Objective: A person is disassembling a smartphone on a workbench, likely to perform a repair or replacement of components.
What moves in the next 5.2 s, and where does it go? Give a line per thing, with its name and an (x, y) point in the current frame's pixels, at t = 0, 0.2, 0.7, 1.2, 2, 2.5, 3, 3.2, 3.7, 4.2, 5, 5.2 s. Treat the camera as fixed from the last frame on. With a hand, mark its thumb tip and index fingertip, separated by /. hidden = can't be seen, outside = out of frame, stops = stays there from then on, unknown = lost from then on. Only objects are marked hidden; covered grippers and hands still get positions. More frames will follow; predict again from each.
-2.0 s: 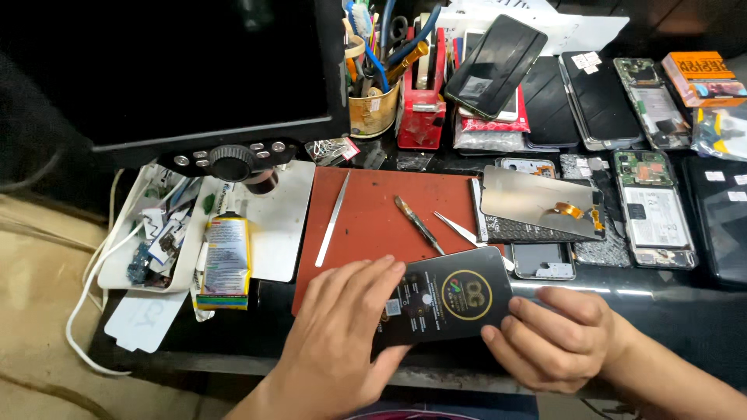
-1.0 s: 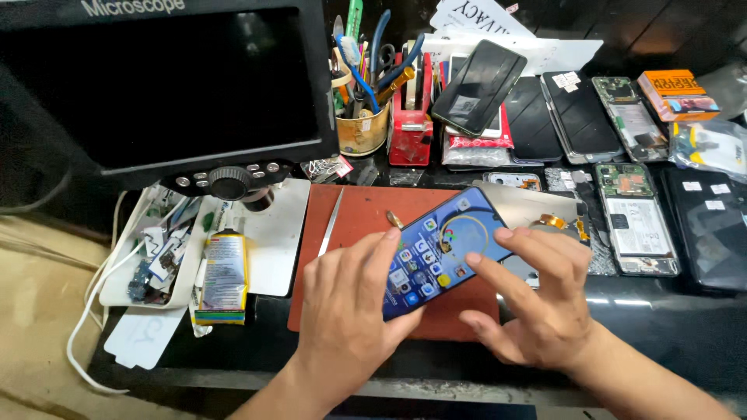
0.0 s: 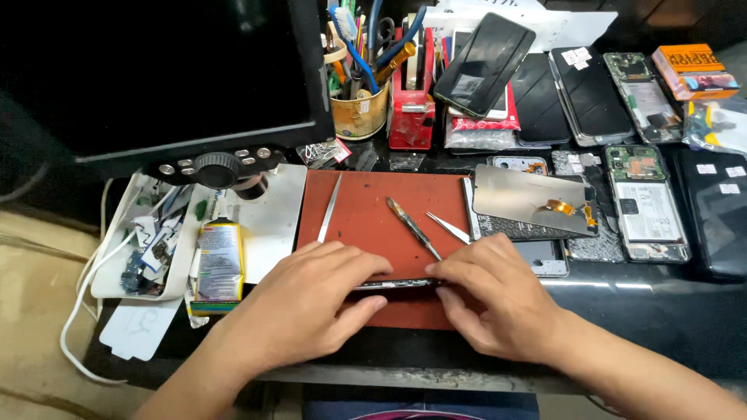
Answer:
black smartphone with exposed battery: (397, 283) (411, 285) (417, 287) (416, 289) (397, 319) (379, 326) (417, 280) (432, 207) (441, 101) (438, 127) (440, 122) (439, 121)
left hand: (383, 304)/(387, 276) (384, 296)/(393, 282) (367, 306)/(400, 290) (369, 304)/(399, 292) (369, 369)/(391, 275) (368, 364)/(385, 266) (382, 328)/(392, 231) (409, 263)/(395, 161) (469, 174)/(397, 77) (426, 154)/(406, 108) (431, 157)/(418, 106) (429, 158)/(415, 105)
right hand: (441, 290)/(431, 271) (443, 289)/(435, 278) (451, 288)/(436, 290) (453, 286)/(435, 288) (458, 342)/(441, 316) (400, 416)/(375, 317) (537, 266)/(488, 191) (602, 161)/(545, 130) (468, 129)/(449, 114) (470, 133)/(442, 126) (485, 125)/(457, 107) (483, 127)/(455, 106)

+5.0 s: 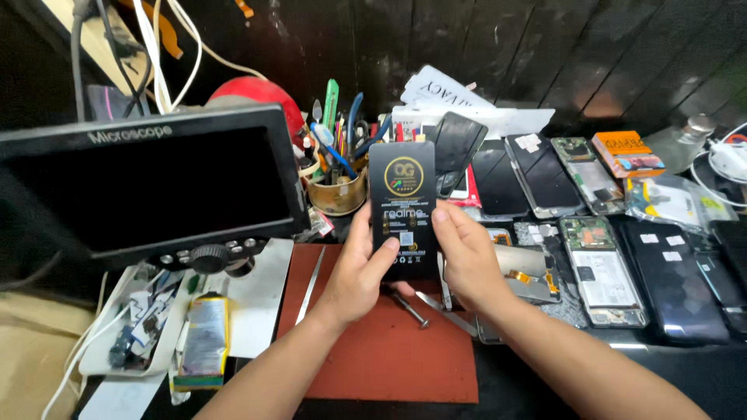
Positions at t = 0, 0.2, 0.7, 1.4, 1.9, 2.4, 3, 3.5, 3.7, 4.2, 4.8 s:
black smartphone with exposed battery: (403, 210) (402, 210) (402, 210) (383, 233) (383, 236) (380, 235) (386, 245) (382, 229) (387, 226) (397, 220) (365, 209)
left hand: (395, 241)/(385, 197) (394, 242)/(382, 196) (386, 235)/(383, 193) (366, 236)/(408, 233) (355, 226)/(410, 211) (350, 226)/(413, 228) (360, 233)/(417, 231) (392, 244)/(387, 215) (424, 256)/(362, 203) (423, 260)/(363, 196) (369, 227)/(357, 185)
right hand: (441, 213)/(418, 197) (439, 214)/(416, 196) (449, 230)/(432, 198) (440, 256)/(424, 225) (441, 246)/(428, 222) (439, 244)/(427, 221) (413, 268)/(416, 219) (400, 289)/(409, 224) (413, 276)/(403, 235) (421, 256)/(408, 219) (399, 290)/(394, 280)

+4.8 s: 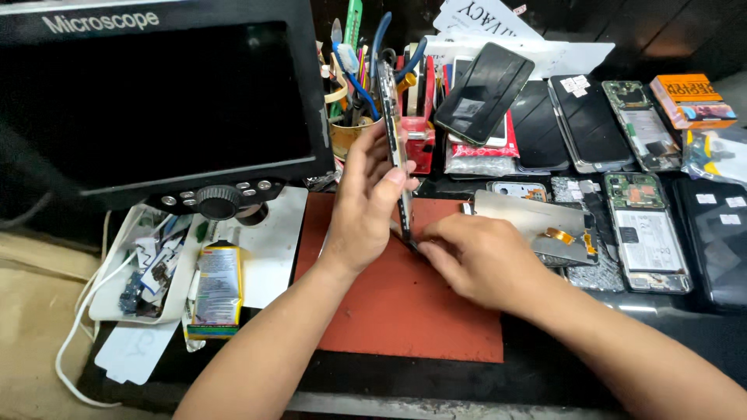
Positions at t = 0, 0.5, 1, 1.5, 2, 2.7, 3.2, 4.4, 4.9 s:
black smartphone with exposed battery: (394, 152) (427, 176) (436, 188) (417, 180) (417, 183) (419, 182) (420, 184) (418, 182) (436, 190)
silver phone midframe: (519, 190) (519, 190) (519, 190) (519, 190) (519, 190) (519, 190) (519, 190) (540, 244) (410, 322)
stacked display panels with orange flex cable: (537, 230) (537, 230) (537, 230) (537, 230) (554, 230) (678, 170) (652, 169) (645, 202) (645, 202)
left hand: (401, 171)/(385, 123) (396, 186)/(429, 145) (404, 196)/(443, 153) (383, 176)/(435, 149) (390, 178)/(432, 150) (390, 176)/(434, 149) (391, 178)/(435, 152) (386, 173)/(431, 149) (399, 190)/(447, 159)
right hand: (427, 244)/(421, 233) (483, 234)/(477, 223) (509, 221)/(504, 209) (614, 174)/(614, 156) (525, 281)/(513, 210) (625, 210)/(657, 169) (595, 191)/(654, 181) (561, 315)/(570, 321) (454, 348)/(462, 347)

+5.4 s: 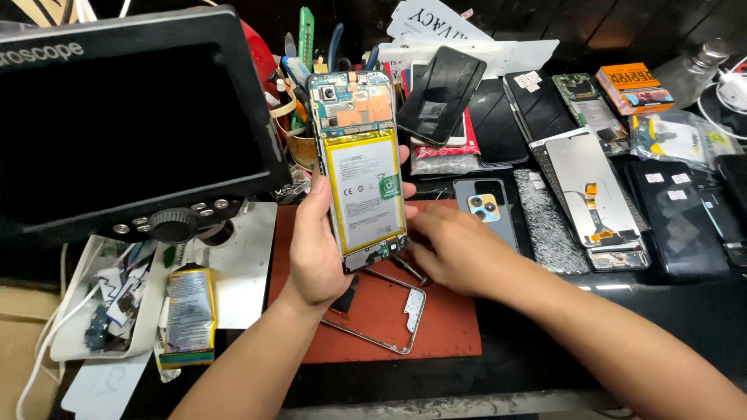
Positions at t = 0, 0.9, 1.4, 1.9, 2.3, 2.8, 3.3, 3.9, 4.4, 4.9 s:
black smartphone with exposed battery: (360, 173) (365, 178) (356, 172) (360, 175) (399, 205) (440, 225) stops
silver phone midframe: (368, 308) (368, 308) (356, 305) (443, 229) (479, 201) (470, 211) (465, 205) (454, 212) stops
small metal screwdriver: (407, 267) (491, 235) (539, 217) stops
left hand: (321, 176)/(381, 140) (334, 175)/(383, 141) (319, 174)/(375, 142) (327, 181)/(378, 140) (363, 198)/(412, 171) (424, 226)/(435, 184) (433, 231)/(431, 183) stops
right hand: (410, 252)/(410, 238) (536, 217)/(561, 220) (365, 361)/(364, 288) (458, 269)/(450, 232) (501, 231)/(481, 193) (481, 250)/(465, 193) (471, 252)/(460, 193) (468, 261)/(457, 202) stops

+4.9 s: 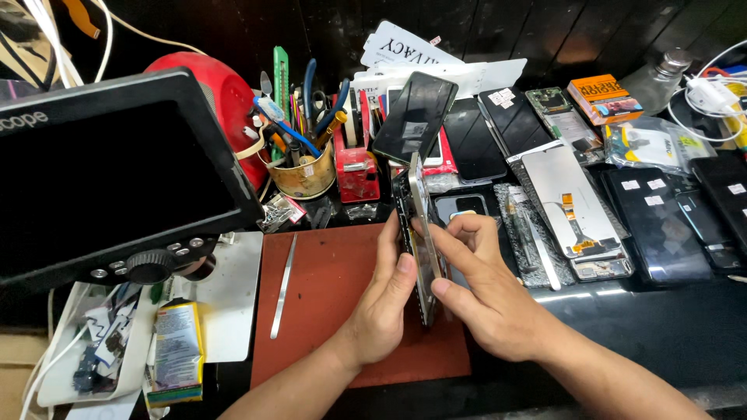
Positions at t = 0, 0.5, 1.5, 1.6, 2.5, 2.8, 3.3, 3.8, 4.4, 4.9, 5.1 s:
black smartphone with exposed battery: (411, 247) (415, 243) (409, 229) (408, 229) (380, 228) (378, 230) (372, 225) (404, 226) (412, 241) (407, 263) (403, 265)
silver phone midframe: (426, 233) (432, 228) (409, 229) (409, 230) (377, 229) (375, 232) (371, 226) (419, 210) (427, 220) (414, 232) (407, 235)
left hand: (406, 256)/(401, 210) (414, 256)/(406, 205) (409, 263)/(395, 192) (412, 256)/(394, 192) (347, 222)/(373, 201) (359, 228)/(356, 195) (372, 246)/(347, 191) (432, 266)/(392, 215) (448, 278)/(369, 210) (378, 219)/(397, 189) (377, 228)/(391, 200)
right hand: (438, 282)/(421, 223) (441, 273)/(426, 221) (427, 287)/(415, 231) (425, 289)/(412, 229) (438, 265)/(411, 251) (415, 293)/(413, 243) (408, 292)/(399, 259) (437, 241)/(446, 182) (442, 241)/(434, 212) (439, 248)/(424, 227) (430, 250)/(414, 228)

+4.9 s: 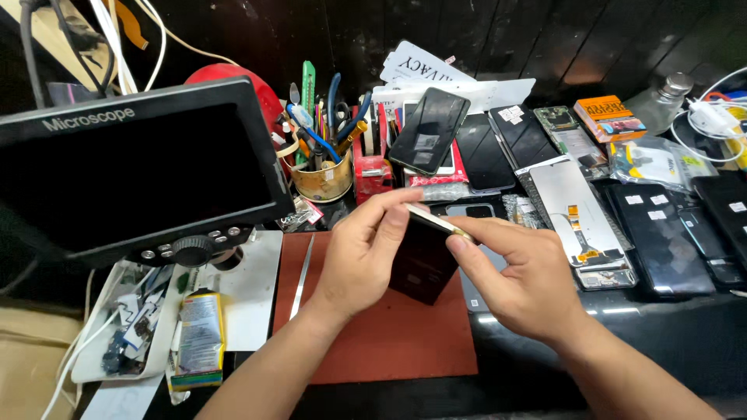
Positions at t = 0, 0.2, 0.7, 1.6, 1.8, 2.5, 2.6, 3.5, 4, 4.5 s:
black smartphone with exposed battery: (425, 254) (421, 257) (407, 238) (406, 246) (407, 245) (405, 248) (405, 248) (399, 251) stops
silver phone midframe: (434, 224) (428, 227) (419, 214) (411, 243) (412, 242) (412, 246) stops
left hand: (402, 213)/(417, 188) (400, 221)/(411, 198) (437, 277)/(382, 203) (410, 268)/(391, 202) (412, 263)/(392, 204) (407, 264)/(363, 185) (406, 265)/(369, 185) (404, 270)/(368, 193) (417, 279)/(368, 191) (408, 270)/(365, 196)
right hand: (455, 241)/(441, 223) (447, 243)/(432, 224) (433, 236)/(424, 207) (412, 287)/(409, 210) (413, 286)/(412, 209) (416, 288)/(416, 211) (417, 289)/(415, 213) (412, 291)/(411, 217) (412, 297)/(412, 217) (411, 298)/(412, 216)

